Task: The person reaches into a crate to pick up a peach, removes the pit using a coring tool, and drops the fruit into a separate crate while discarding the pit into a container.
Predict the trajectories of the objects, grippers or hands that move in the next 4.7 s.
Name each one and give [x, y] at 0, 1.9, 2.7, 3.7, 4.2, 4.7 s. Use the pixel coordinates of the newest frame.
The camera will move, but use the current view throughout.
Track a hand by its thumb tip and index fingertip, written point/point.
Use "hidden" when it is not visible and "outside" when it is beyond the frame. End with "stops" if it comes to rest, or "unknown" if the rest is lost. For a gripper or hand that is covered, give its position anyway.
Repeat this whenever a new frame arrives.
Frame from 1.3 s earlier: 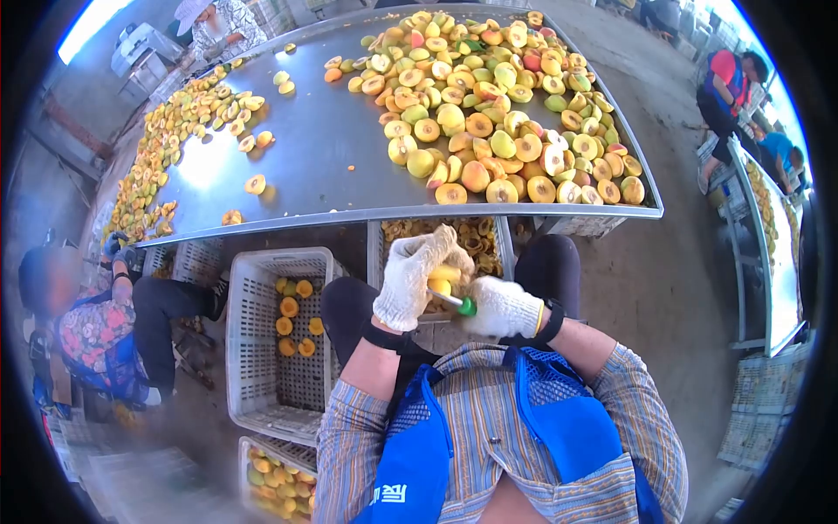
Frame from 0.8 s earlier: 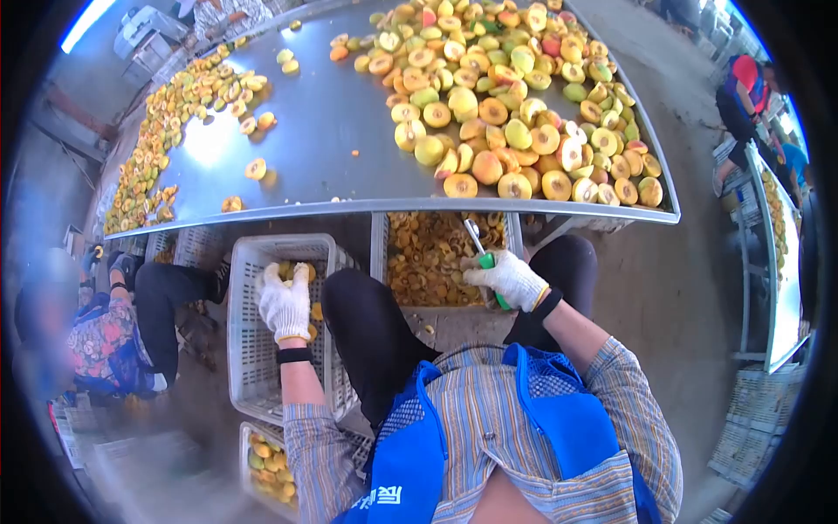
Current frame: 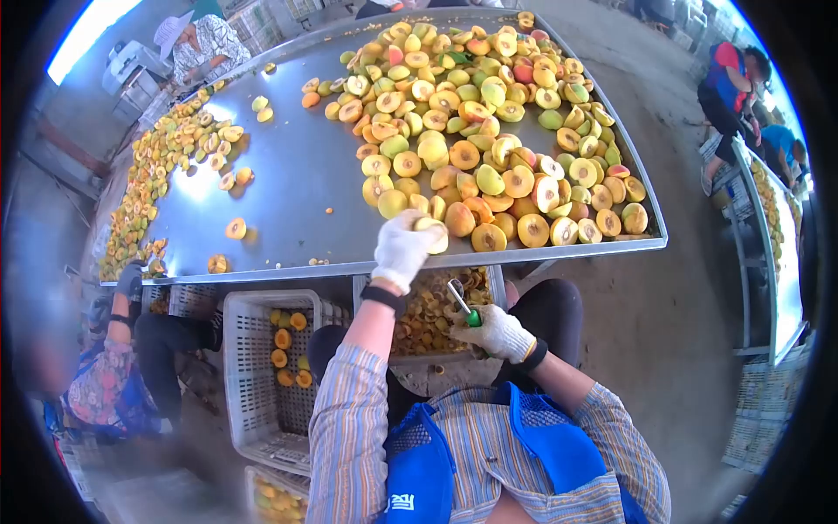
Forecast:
green-handled coring tool: [469, 312] [457, 318] [450, 321] [440, 352] [435, 366] [429, 355]
yellow peach half: [392, 203] [392, 203] [371, 272] [413, 344] [403, 353] [398, 346]
left hand: [439, 226]/[431, 226] [292, 296]/[282, 290] [342, 253]/[374, 237] [367, 314]/[411, 314] [361, 314]/[406, 334] [350, 303]/[392, 331]
right hand: [454, 333]/[456, 327] [453, 335]/[464, 327] [439, 339]/[438, 314] [430, 369]/[441, 357] [422, 393]/[411, 382] [417, 387]/[408, 367]

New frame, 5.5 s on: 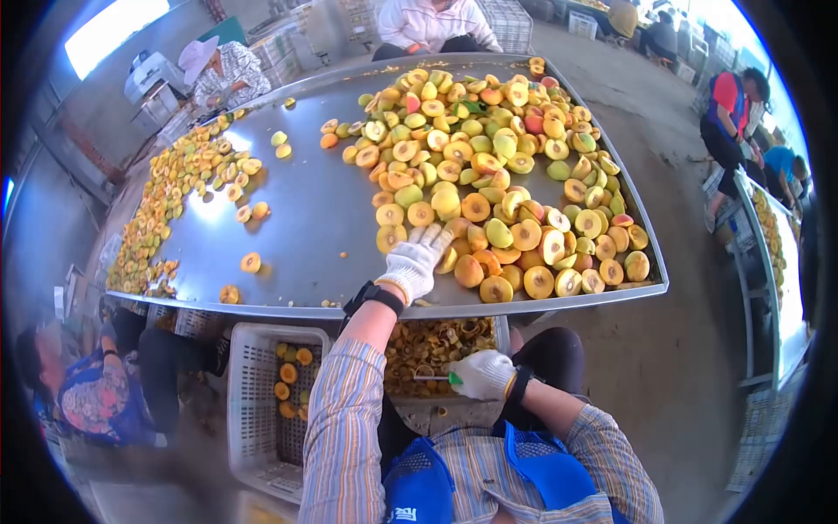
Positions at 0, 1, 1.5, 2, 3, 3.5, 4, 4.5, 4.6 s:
green-handled coring tool: [448, 379] [435, 395] [438, 397] [449, 399] [451, 358] [455, 371] [439, 380] [457, 399] [458, 398]
yellow peach half: [445, 259] [395, 394] [403, 402] [423, 388] hidden hidden hidden hidden hidden
yellow-orange peach half: [469, 271] [469, 271] [469, 271] hidden hidden hidden [399, 288] stops
left hand: [425, 265]/[441, 238] [368, 370]/[399, 354] [380, 375]/[408, 367] [414, 367]/[430, 366] [425, 286]/[391, 247] [482, 279]/[460, 249] [418, 292]/[409, 270] [399, 260]/[394, 273] [398, 259]/[394, 274]
right hand: [454, 382]/[463, 378] [425, 410]/[433, 385] [431, 415]/[436, 401] [431, 424]/[428, 410] [452, 375]/[456, 368] [443, 391]/[454, 377] [453, 399]/[457, 385] [462, 421]/[464, 405] [464, 423]/[464, 407]

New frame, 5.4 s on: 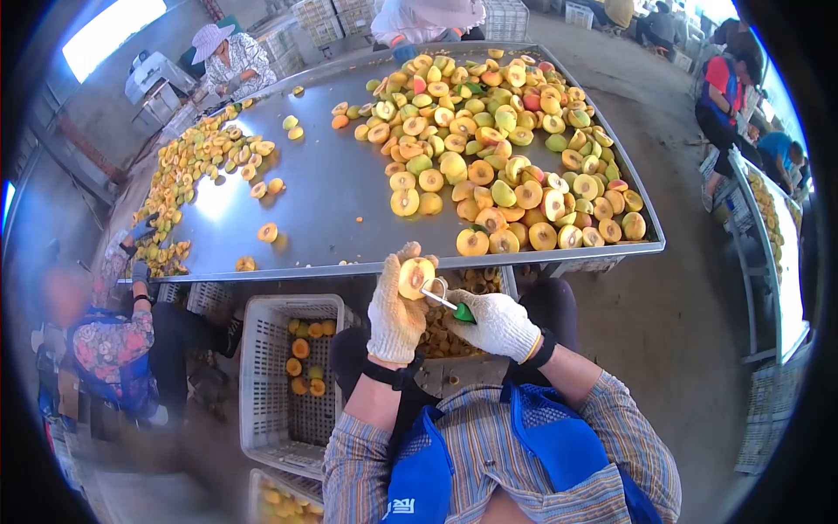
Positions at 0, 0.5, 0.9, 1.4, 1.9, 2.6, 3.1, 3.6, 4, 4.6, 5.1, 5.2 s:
green-handled coring tool: [456, 309] [482, 305] [475, 322] [473, 325] [474, 332] [469, 343] [467, 311] [469, 340] [473, 317] [477, 308] [459, 329] [457, 328]
yellow-orange peach half: [416, 278] [421, 298] [437, 295] [451, 302] [455, 311] [455, 315] [326, 311] hidden hidden hidden hidden hidden
yellow peach half: [473, 242] [473, 242] [473, 242] [473, 242] [473, 242] [473, 242] [473, 242] [504, 240] [443, 235] [448, 286] [462, 295] [462, 293]
green leaf: hidden hidden [481, 229] [481, 229] [481, 229] [481, 229] [481, 229] [485, 224] [421, 218] hidden hidden hidden
left hand: [384, 259]/[416, 249] [392, 275]/[427, 276] [411, 281]/[428, 268] [412, 282]/[449, 275] [418, 274]/[455, 288] [418, 263]/[451, 302] [309, 282]/[318, 287] [489, 244]/[463, 232] [443, 238]/[433, 222] [425, 278]/[437, 264] [424, 276]/[460, 281] [425, 272]/[463, 280]
right hand: [449, 325]/[450, 298] [469, 322]/[474, 301] [465, 337]/[469, 317] [463, 341]/[466, 317] [472, 338]/[473, 333] [460, 379]/[450, 373] [472, 325]/[478, 321] [473, 341]/[479, 340] [476, 331]/[475, 317] [458, 327]/[464, 287] [462, 328]/[459, 314] [461, 325]/[455, 312]

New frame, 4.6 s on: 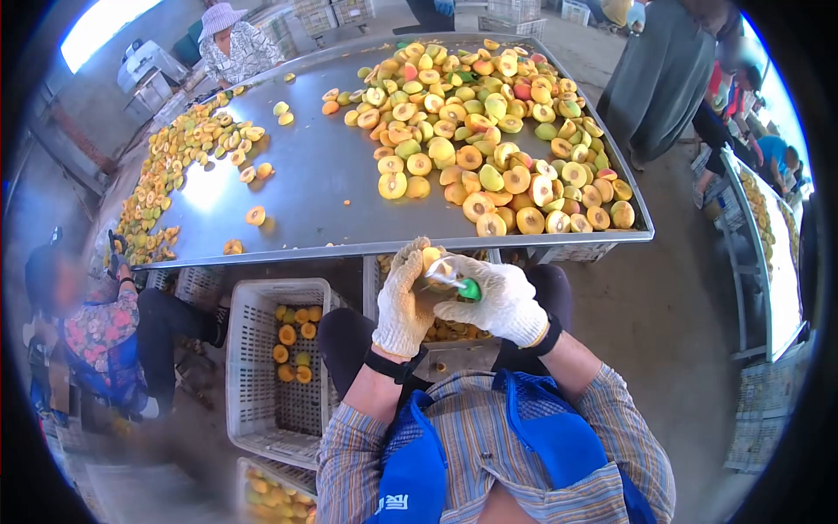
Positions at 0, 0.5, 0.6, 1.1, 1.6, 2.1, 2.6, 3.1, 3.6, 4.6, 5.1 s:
green-handled coring tool: [462, 286] [444, 308] [443, 307] [486, 259] [455, 299] [461, 306] [473, 292] [458, 308] [455, 308] [457, 313] [449, 316]
yellow peach half: [433, 262] [448, 272] [448, 270] [409, 274] [424, 277] [436, 286] [417, 280] [407, 287] [428, 287] [442, 293] [439, 287]
left hand: [411, 255]/[422, 242] [410, 253]/[446, 261] [411, 250]/[449, 260] [373, 249]/[412, 247] [385, 253]/[420, 247] [401, 260]/[429, 258] [377, 262]/[415, 252] [378, 272]/[405, 259] [400, 276]/[422, 260] [418, 270]/[433, 268] [415, 264]/[432, 263]
right hand: [443, 304]/[449, 264] [447, 307]/[444, 293] [447, 304]/[441, 290] [478, 276]/[486, 258] [458, 314]/[454, 283] [463, 314]/[456, 300] [460, 308]/[459, 289] [450, 319]/[451, 306] [449, 321]/[453, 311] [450, 320]/[456, 315] [441, 327]/[449, 324]

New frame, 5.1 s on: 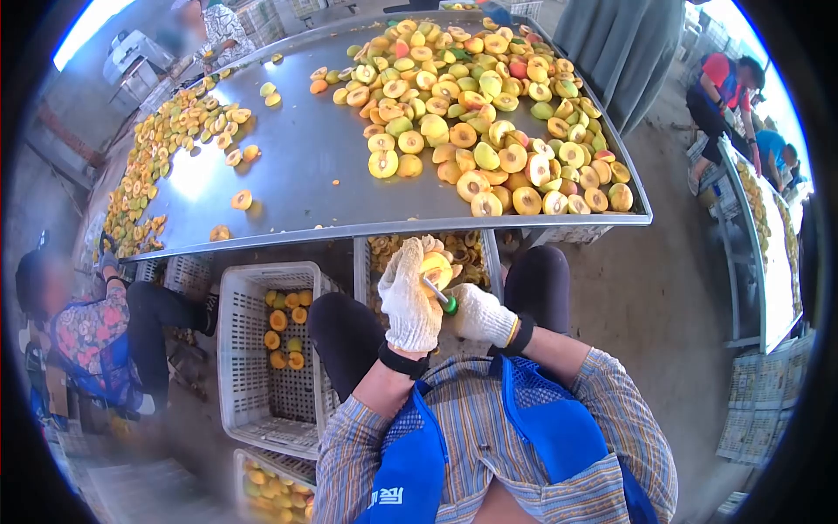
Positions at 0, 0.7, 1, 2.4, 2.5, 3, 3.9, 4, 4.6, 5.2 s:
green-handled coring tool: [444, 300] [443, 317] [433, 294] [452, 267] [452, 272] [457, 286] [452, 294] [454, 292] [448, 278] [407, 263]
yellow peach half: [435, 271] [435, 295] [359, 258] hidden hidden hidden hidden hidden hidden hidden
yellow peach half: [409, 165] [409, 165] [409, 165] [391, 228] [404, 239] [430, 262] [436, 267] [437, 267] [372, 233] [388, 265]
left hand: [408, 247]/[427, 245] [433, 260]/[450, 275] [329, 236]/[349, 240] [357, 212]/[391, 198] [370, 223]/[404, 208] [395, 234]/[431, 233] [422, 233]/[443, 238] [421, 235]/[442, 240] [329, 220]/[374, 207] [354, 243]/[394, 236]
right hand: [436, 312]/[444, 308] [436, 344]/[419, 329] [433, 324]/[429, 319] [447, 286]/[439, 251] [447, 290]/[442, 256] [460, 302]/[459, 278] [445, 305]/[452, 300] [446, 305]/[453, 300] [442, 307]/[442, 294] [403, 277]/[396, 260]

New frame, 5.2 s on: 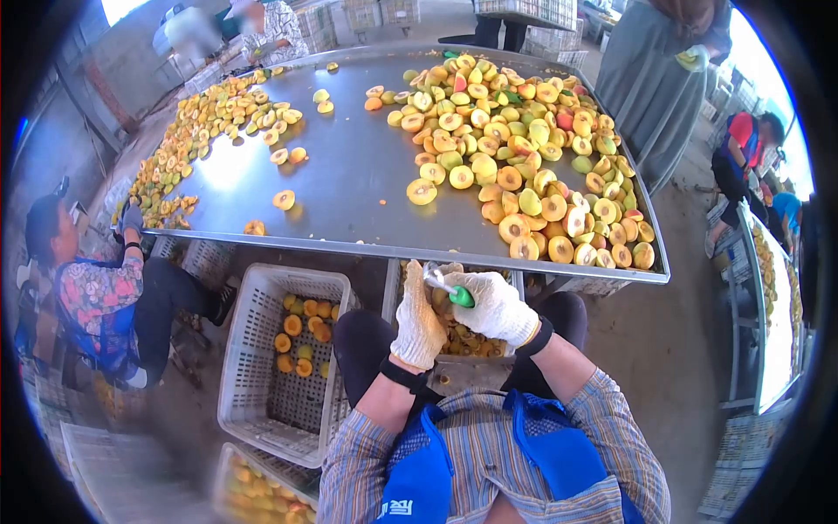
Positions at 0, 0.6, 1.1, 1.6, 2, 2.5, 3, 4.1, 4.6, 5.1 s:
green-handled coring tool: [454, 292] [502, 289] [506, 288] [486, 317] [456, 337] [439, 333] [386, 292] [524, 305] [497, 308] [514, 301]
orange peach half: hidden hidden hidden hidden hidden [306, 363] [361, 304] [502, 308] [470, 307] [486, 300]
left hand: [406, 264]/[443, 265] [475, 228]/[472, 199] [483, 231]/[483, 221] [340, 304]/[335, 301] [283, 377]/[278, 372] [301, 364]/[297, 363] [347, 305]/[341, 289] [488, 308]/[495, 282] [444, 286]/[453, 282] [444, 277]/[465, 283]
right hand: [449, 305]/[444, 287] [497, 302]/[499, 280] [497, 303]/[503, 291] [475, 332]/[481, 327] [449, 349]/[457, 346] [428, 344]/[442, 345] [367, 309]/[363, 287] [508, 307]/[491, 288] [473, 310]/[468, 284] [488, 302]/[484, 279]

